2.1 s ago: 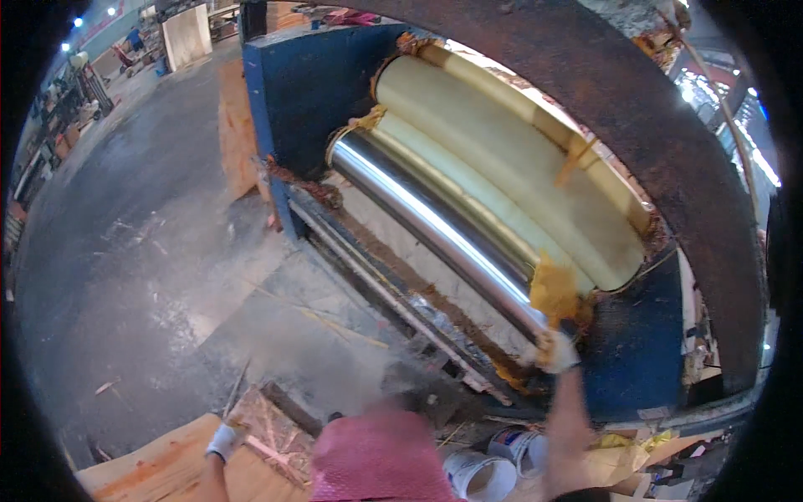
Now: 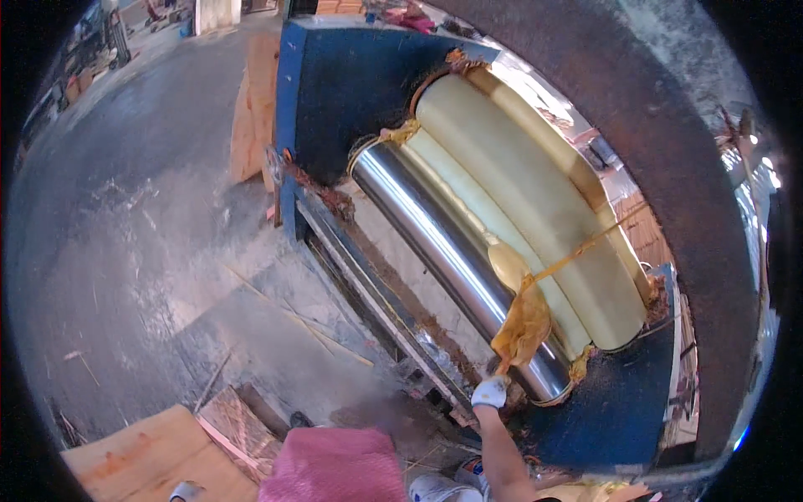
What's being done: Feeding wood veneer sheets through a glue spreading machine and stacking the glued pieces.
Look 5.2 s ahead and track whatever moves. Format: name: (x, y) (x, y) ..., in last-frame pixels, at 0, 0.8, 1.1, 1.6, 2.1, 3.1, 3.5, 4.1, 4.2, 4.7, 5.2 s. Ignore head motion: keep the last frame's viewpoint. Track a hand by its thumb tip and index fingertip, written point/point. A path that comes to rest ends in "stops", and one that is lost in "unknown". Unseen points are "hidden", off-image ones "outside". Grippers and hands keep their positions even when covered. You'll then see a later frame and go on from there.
glue-covered scraper: (522, 329) (584, 138) (496, 91) (451, 81) (495, 276) (445, 201) (492, 157) (577, 225) (553, 220) (475, 369) (503, 419)
left hand: (202, 485)/(199, 485) (223, 363)/(218, 358) (207, 415)/(206, 417) (196, 261)/(196, 258) (184, 345)/(183, 341) (229, 405)/(227, 402) (220, 325)/(214, 325) (236, 335)/(233, 334) (229, 359)/(222, 356) (258, 392)/(255, 386) (264, 485)/(261, 475)
right hand: (491, 384)/(503, 378) (587, 148)/(588, 157) (521, 114)/(519, 119) (474, 111)/(469, 113) (488, 335)/(503, 329) (409, 235)/(406, 238) (500, 205)/(497, 210) (584, 225)/(584, 232) (558, 214)/(549, 216) (492, 392)/(506, 385) (507, 434)/(519, 416)

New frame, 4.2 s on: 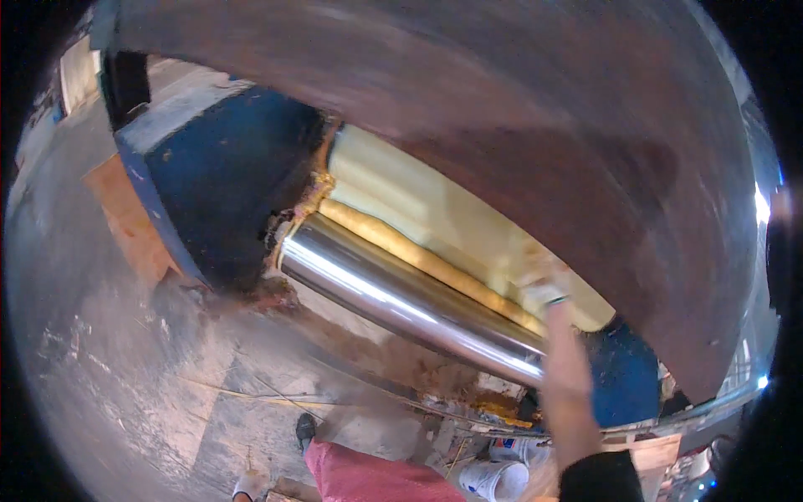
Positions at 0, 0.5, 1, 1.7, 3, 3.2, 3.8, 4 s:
glue-covered scraper: (532, 264) (479, 391) (521, 426) stops
serrated veneer sheet: hidden hidden hidden (504, 329) (412, 455) outside hidden hidden
serrated veneer sheet: hidden hidden hidden hidden hidden hidden (441, 501) (397, 394)
left hand: (266, 479)/(258, 477) outside/(312, 500) outside outside outside outside unknown
right hand: (537, 259)/(527, 260) (504, 405)/(512, 392) (532, 439)/(536, 418) (511, 501)/(512, 492) (445, 496)/(440, 484) outside (482, 474)/(474, 466) (520, 381)/(515, 374)

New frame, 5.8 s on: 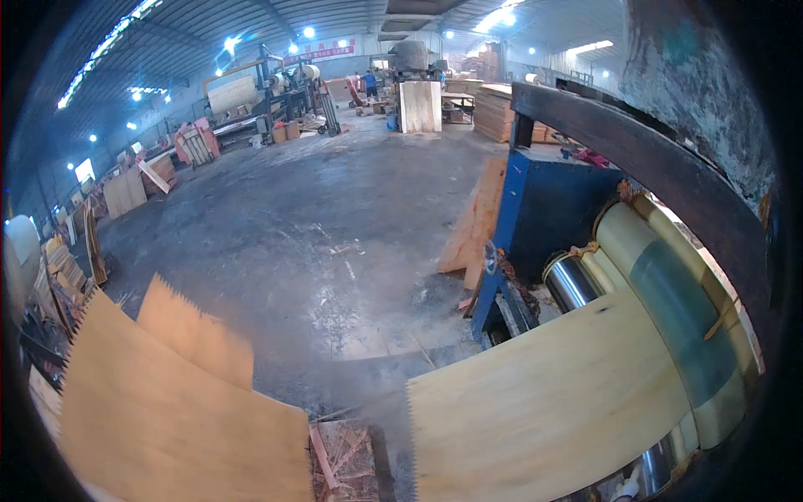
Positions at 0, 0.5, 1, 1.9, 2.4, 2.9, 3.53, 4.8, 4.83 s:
serrated veneer sheet: (546, 408) (513, 394) (191, 401) (183, 317) (183, 317) (183, 317) (183, 317) hidden hidden
serrated veneer sheet: hidden hidden (546, 417) (570, 404) (265, 416) (93, 427) stops
serrated veneer sheet: hidden hidden hidden hidden (625, 380) (570, 409) (503, 383) (182, 431) (182, 431)
left hand: outside (425, 493)/(409, 474) (128, 434)/(115, 415) outside/(379, 492) outside outside/(350, 495) (394, 496)/(368, 476) outside/(398, 490) outside/(407, 492)
right hand: (624, 471)/(628, 466) (467, 466)/(473, 456) (424, 453)/(419, 447) (466, 476)/(470, 474) (326, 496)/(321, 487) (632, 464)/(624, 467) (410, 439)/(420, 452) (562, 486)/(557, 474) (547, 481)/(549, 471)

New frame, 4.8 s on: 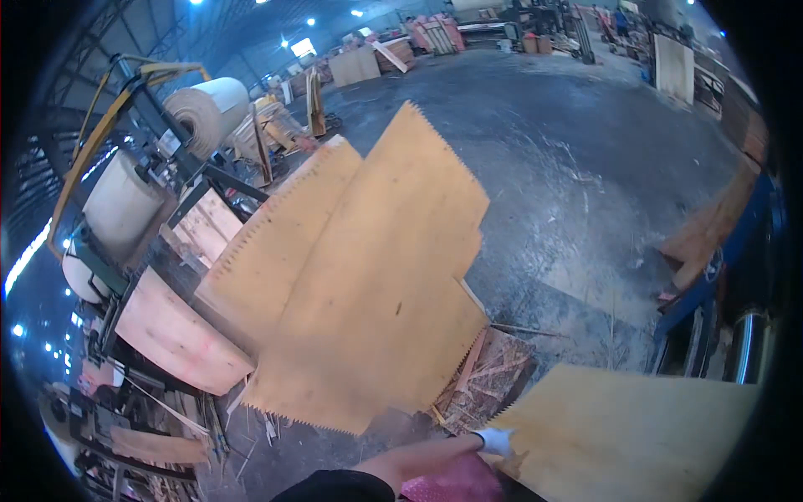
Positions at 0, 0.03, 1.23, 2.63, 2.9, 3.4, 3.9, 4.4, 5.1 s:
serrated veneer sheet: (621, 433) (616, 435) (259, 251) (259, 251) (259, 251) (259, 251) (259, 251) hidden hidden
serrated veneer sheet: hidden hidden (700, 459) (390, 269) (363, 266) (371, 278) stops
serrated veneer sheet: hidden hidden hidden (680, 466) (675, 449) (645, 449) (540, 241) (611, 421) (611, 421)
serrated veneer sheet: hidden hidden hidden hidden hidden hidden hidden (692, 449) (650, 457)
left hand: (506, 455)/(519, 427) (511, 462)/(522, 433) (481, 420)/(484, 400) (296, 280)/(288, 257) (317, 309)/(312, 284) (461, 446)/(469, 430) (485, 429)/(487, 415) (416, 404)/(414, 403) (499, 451)/(512, 436)

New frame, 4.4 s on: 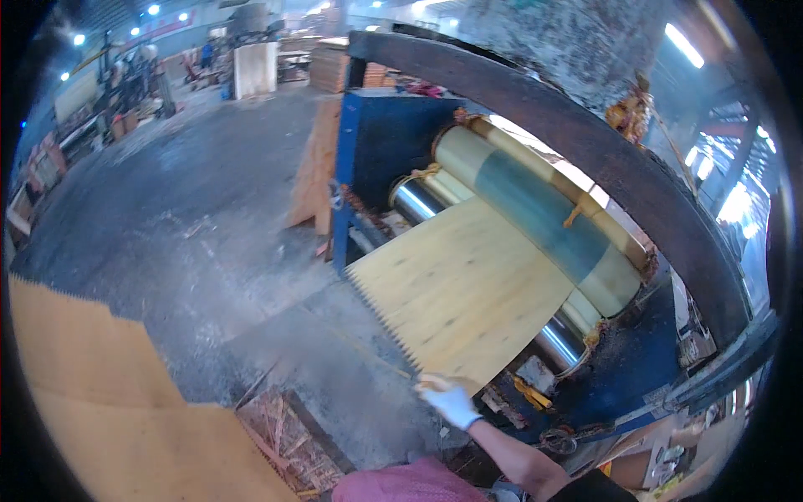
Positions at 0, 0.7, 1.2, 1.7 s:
serrated veneer sheet: (462, 291) (446, 327) (119, 348) (76, 377)
serrated veneer sheet: hidden hidden (507, 265) (466, 308)
left hand: outside (360, 459)/(349, 444) unknown
right hand: (429, 392)/(428, 380) (434, 396)/(432, 392) (241, 456)/(230, 438) (502, 363)/(502, 358)

